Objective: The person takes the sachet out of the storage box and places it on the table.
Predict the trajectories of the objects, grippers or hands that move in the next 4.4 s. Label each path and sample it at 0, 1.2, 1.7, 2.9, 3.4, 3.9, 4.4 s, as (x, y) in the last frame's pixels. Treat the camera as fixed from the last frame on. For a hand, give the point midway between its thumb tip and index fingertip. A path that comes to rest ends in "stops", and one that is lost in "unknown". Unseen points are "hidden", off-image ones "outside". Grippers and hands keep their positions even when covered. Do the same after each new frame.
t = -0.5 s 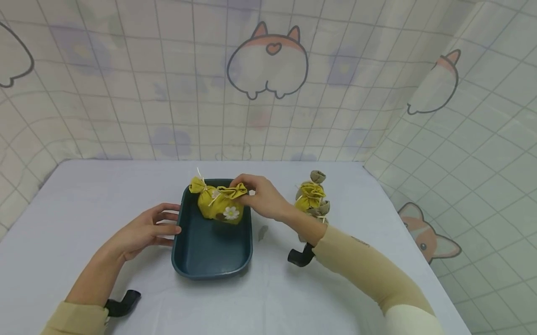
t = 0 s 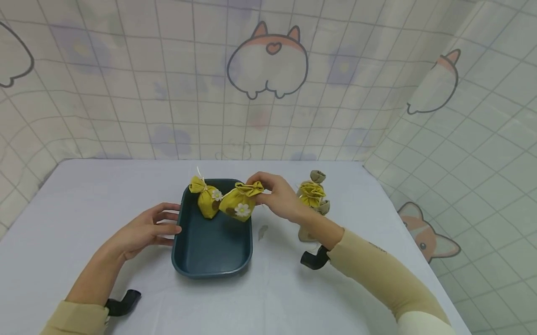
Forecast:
yellow sachet with white flower: (239, 204) (278, 201) (276, 201) (284, 203) stops
right hand: (248, 191) (281, 189) (282, 191) (283, 184) (260, 182) (233, 187) (218, 190)

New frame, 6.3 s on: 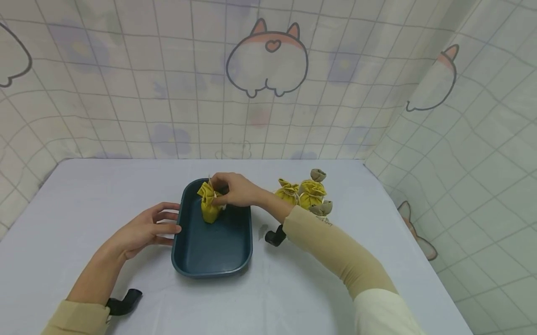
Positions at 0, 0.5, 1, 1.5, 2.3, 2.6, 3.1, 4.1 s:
yellow sachet with white flower: (211, 204) (211, 205) (212, 206) (217, 201) (233, 199) (239, 198) (260, 196) (282, 211)
right hand: (212, 194) (211, 196) (213, 193) (218, 187) (236, 185) (243, 182) (263, 182) (283, 196)

